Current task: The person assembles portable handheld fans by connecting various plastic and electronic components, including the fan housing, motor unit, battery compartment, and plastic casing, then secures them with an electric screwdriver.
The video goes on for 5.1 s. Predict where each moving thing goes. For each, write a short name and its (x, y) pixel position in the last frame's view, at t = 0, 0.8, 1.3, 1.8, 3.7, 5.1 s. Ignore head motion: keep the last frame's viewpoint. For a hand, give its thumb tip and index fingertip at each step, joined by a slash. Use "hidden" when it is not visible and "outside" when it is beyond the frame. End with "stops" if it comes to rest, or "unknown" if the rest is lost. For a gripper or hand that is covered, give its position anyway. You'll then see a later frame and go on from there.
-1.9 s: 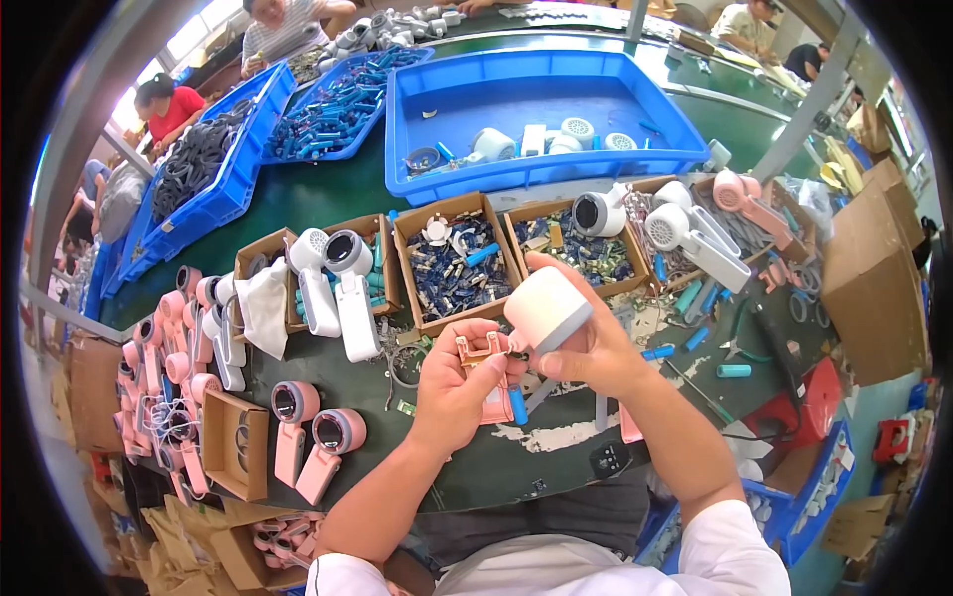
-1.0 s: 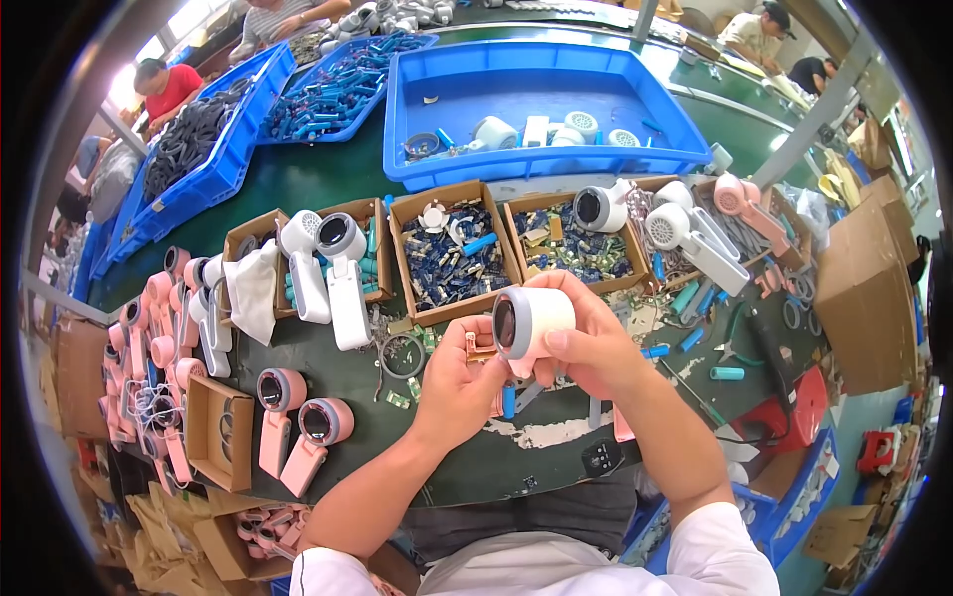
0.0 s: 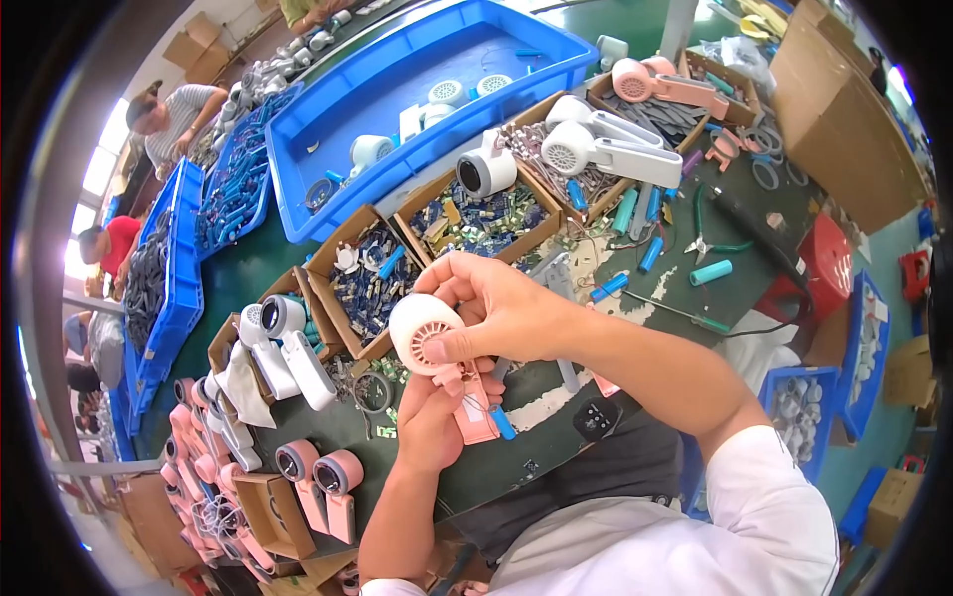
pink handheld fan: (442, 362) (443, 349) (431, 353) (384, 351) (373, 354) (403, 357)
blue cylindrical battery: (503, 423) (508, 401) (499, 389) hidden hidden hidden
left hand: (456, 381)/(467, 350) (434, 359)/(460, 336) (426, 360)/(441, 330) (389, 360)/(385, 325) (378, 375)/(378, 331) (420, 364)/(388, 327)
right hand: (430, 355)/(419, 293) (426, 346)/(426, 287) (434, 334)/(422, 285) (436, 361)/(424, 348) (427, 368)/(426, 354) (442, 353)/(441, 341)

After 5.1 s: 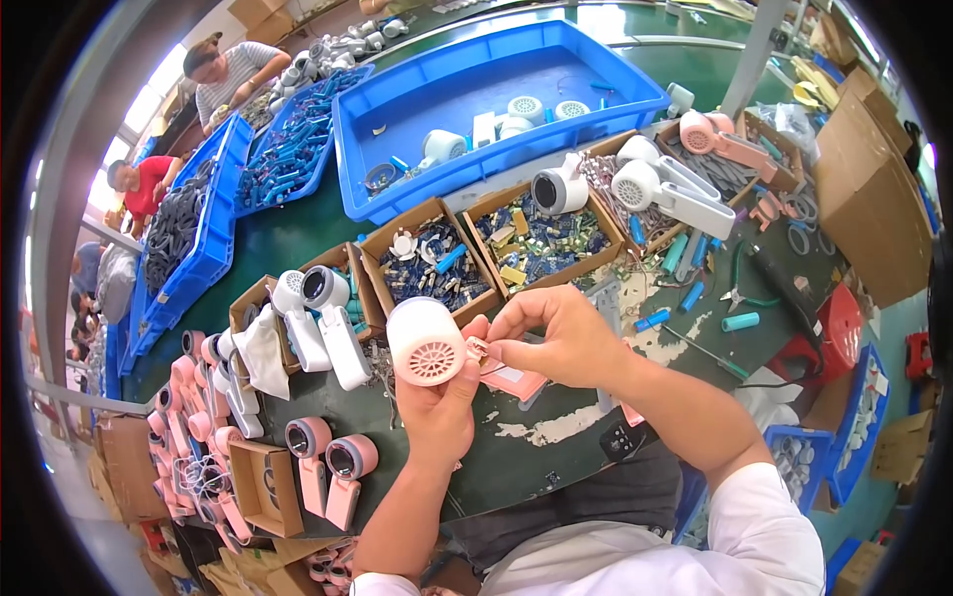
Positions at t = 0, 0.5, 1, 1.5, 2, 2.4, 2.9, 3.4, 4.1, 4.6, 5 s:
pink handheld fan: (453, 352) (448, 347) (427, 342) (409, 340) (405, 345) (409, 345) (411, 344) (420, 346) (423, 341) (430, 343) (431, 343)
blue cylindrical battery: hidden hidden (491, 341) (482, 350) (484, 355) (480, 395) (486, 361) (484, 355) (479, 355) (496, 365) (500, 359)
left hand: (470, 361)/(441, 319) (460, 352)/(440, 316) (428, 343)/(420, 311) (419, 339)/(395, 311) (416, 345)/(389, 314) (421, 348)/(390, 317) (420, 346)/(392, 316) (431, 347)/(401, 318) (432, 343)/(407, 314) (441, 346)/(414, 315) (443, 351)/(422, 316)
right hand: (494, 354)/(493, 342) (500, 354)/(496, 334) (502, 342)/(472, 321) (486, 361)/(482, 342) (486, 356)/(479, 345) (487, 403)/(474, 389) (483, 376)/(486, 353) (490, 367)/(493, 352) (481, 355)/(485, 342) (485, 349)/(489, 338) (473, 367)/(479, 334)

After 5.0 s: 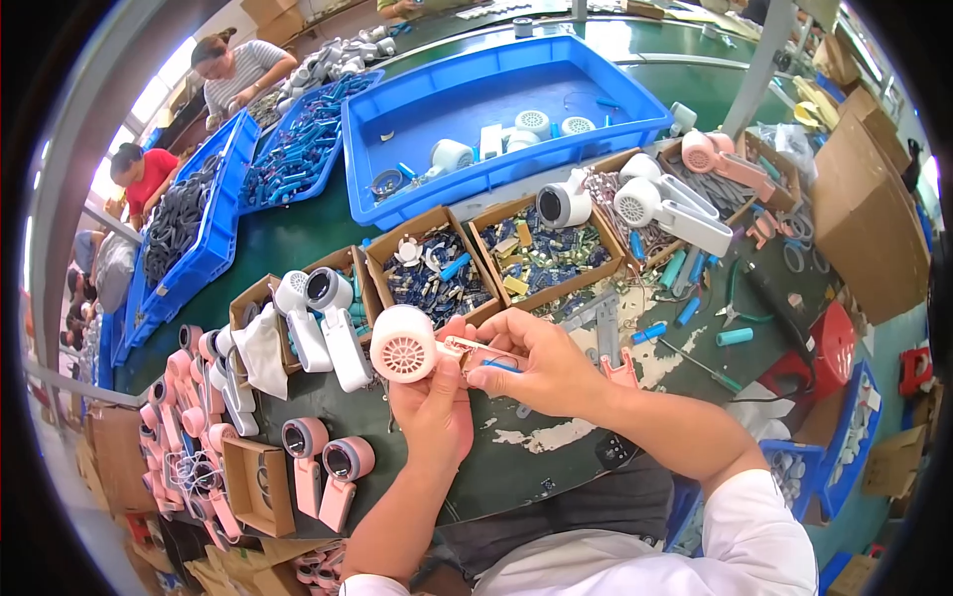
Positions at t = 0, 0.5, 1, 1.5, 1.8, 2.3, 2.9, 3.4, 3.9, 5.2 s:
pink handheld fan: (435, 349) (435, 359) (411, 341) (423, 342) (441, 345) (459, 350) (441, 357) (449, 359) (481, 350) (489, 342)
blue cylindrical battery: (502, 367) (486, 361) (472, 355) (484, 359) (498, 369) (512, 376) hidden hidden hidden hidden
pink handle cover: (621, 372) (621, 372) (621, 372) (625, 373) (626, 388) (563, 407) (485, 395) (494, 386) (524, 377) (530, 370)
left hand: (446, 356)/(426, 322) (447, 367)/(431, 331) (413, 342)/(398, 310) (424, 340)/(406, 310) (441, 343)/(423, 311) (466, 351)/(447, 316) (456, 357)/(439, 324) (474, 370)/(442, 327) (501, 382)/(457, 323) (504, 372)/(468, 324)
right hand: (476, 374)/(482, 342) (471, 372)/(489, 354) (637, 276)/(656, 261) (625, 385)/(641, 339) (638, 388)/(610, 343) (543, 430)/(564, 367) (497, 406)/(491, 372) (493, 397)/(496, 362) (517, 390)/(521, 344) (519, 380)/(527, 334)

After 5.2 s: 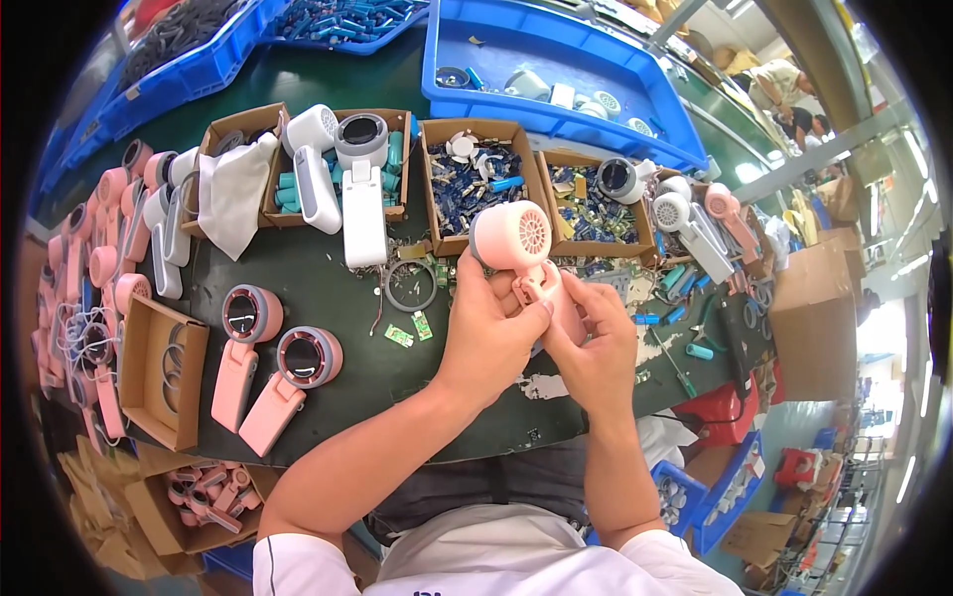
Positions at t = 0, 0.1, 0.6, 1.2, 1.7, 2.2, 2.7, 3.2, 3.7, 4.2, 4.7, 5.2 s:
pink handheld fan: (529, 268) (529, 269) (530, 267) (528, 265) (529, 263) (506, 275) (511, 277) (504, 276) (541, 281) (545, 291) (533, 295) (544, 308)
pink handle cover: (561, 310) (560, 310) (556, 306) (544, 299) (553, 305) (548, 323) (531, 329) (526, 321) (555, 332) (553, 343) (547, 360) (550, 349)
left hand: (546, 302)/(513, 242) (545, 298)/(510, 245) (547, 300)/(512, 243) (545, 302)/(510, 238) (546, 294)/(509, 237) (537, 303)/(517, 232) (509, 292)/(498, 210) (503, 280)/(496, 233) (571, 334)/(542, 254) (580, 333)/(557, 264) (573, 328)/(574, 303) (574, 343)/(568, 308)
right hand: (543, 317)/(563, 275) (544, 318)/(562, 275) (542, 319)/(559, 273) (546, 321)/(558, 270) (540, 329)/(569, 265) (557, 348)/(556, 312) (558, 366)/(567, 324) (552, 357)/(553, 325) (570, 350)/(540, 338) (574, 357)/(533, 352) (565, 364)/(530, 354) (557, 377)/(528, 364)

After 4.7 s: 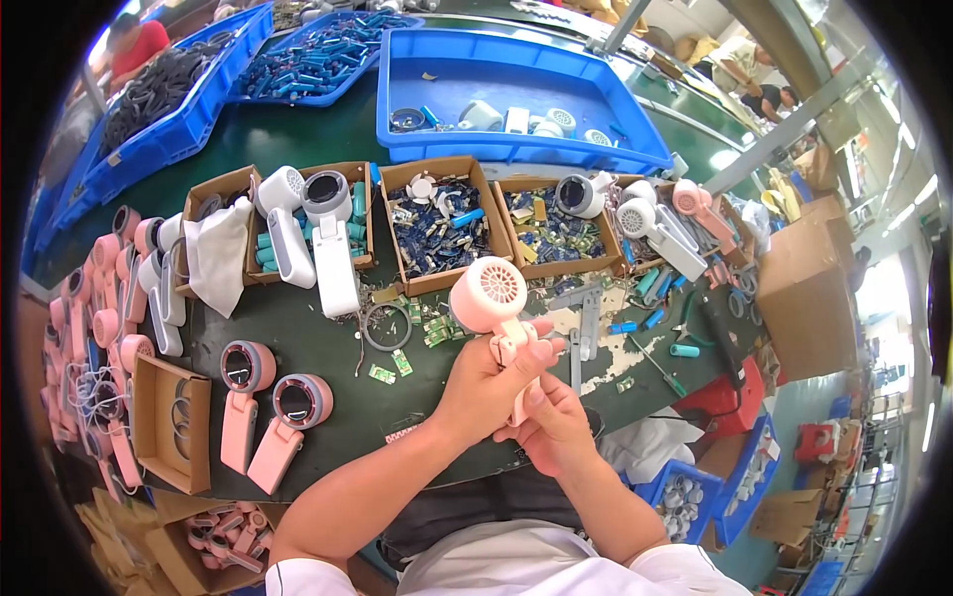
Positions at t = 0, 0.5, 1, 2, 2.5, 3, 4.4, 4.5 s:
pink handheld fan: (502, 322) (514, 333) (525, 339) (502, 324) (469, 315) (471, 316) (511, 334) (510, 333)
pink handle cover: (523, 381) (524, 370) hidden hidden (485, 366) (484, 369) (515, 388) (514, 388)
black electric screwdriver: (722, 340) (722, 340) (722, 340) (722, 340) (722, 340) (750, 325) (806, 395) (800, 397)
left hand: (541, 349)/(544, 324) (544, 363)/(538, 330) (550, 378)/(541, 368) (531, 356)/(521, 352) (476, 311)/(497, 294) (484, 313)/(496, 303) (526, 353)/(546, 331) (525, 356)/(545, 332)
right hand: (540, 383)/(507, 377) (534, 397)/(507, 387) (539, 395)/(504, 384) (533, 408)/(519, 378) (714, 393)/(707, 395) (769, 341)/(764, 344) (811, 500)/(799, 318) (795, 525)/(799, 330)

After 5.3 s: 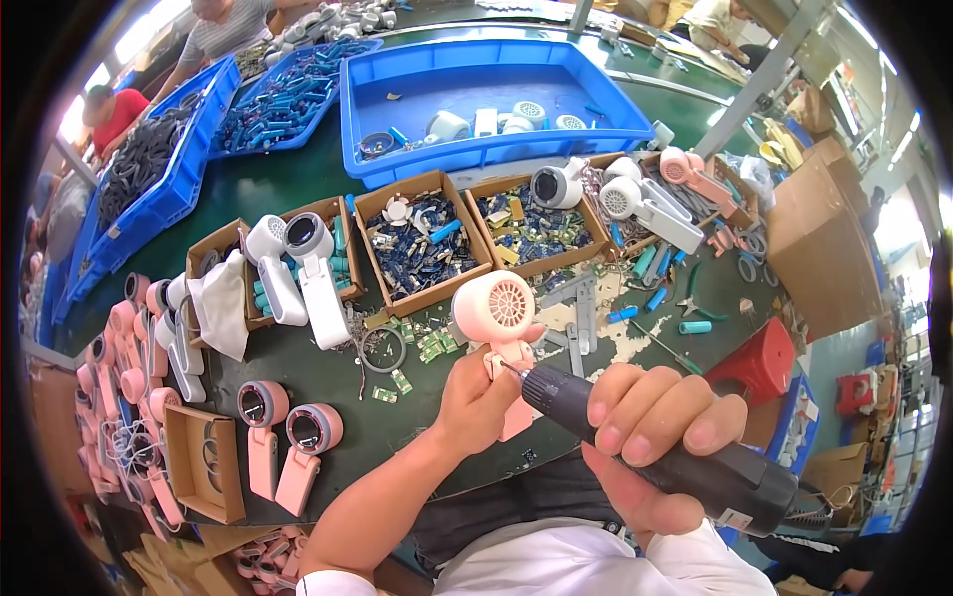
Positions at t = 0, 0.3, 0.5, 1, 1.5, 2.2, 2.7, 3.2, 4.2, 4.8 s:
pink handheld fan: (502, 340) (505, 339) (510, 339) (513, 335) (516, 336) (508, 335) (477, 342) (453, 338) (459, 364) (434, 336)
blue cylindrical battery: hidden hidden hidden hidden hidden hidden hidden (510, 378) (528, 398) (496, 375)
pink handle cover: (515, 402) (523, 404) (524, 400) (523, 382) (526, 384) (518, 385) (509, 385) (494, 389) (506, 400) (477, 383)
black electric screwdriver: (655, 450) (639, 451) (618, 441) (550, 461) (547, 462) (587, 489) (755, 437) (737, 405) (595, 403) (640, 384)
left hand: (517, 360)/(531, 330) (517, 360)/(532, 333) (529, 366)/(538, 355) (524, 374)/(535, 370) (524, 371)/(537, 368) (532, 363)/(536, 366) (527, 385)/(514, 329) (484, 372)/(477, 315) (459, 389)/(479, 346) (436, 350)/(446, 321)
right hand: (667, 543)/(703, 431) (665, 534)/(698, 436) (704, 518)/(720, 422) (707, 529)/(715, 430) (701, 535)/(707, 437) (726, 554)/(753, 462) (784, 480)/(780, 415) (666, 443)/(689, 366) (528, 432)/(569, 384) (580, 411)/(601, 359)

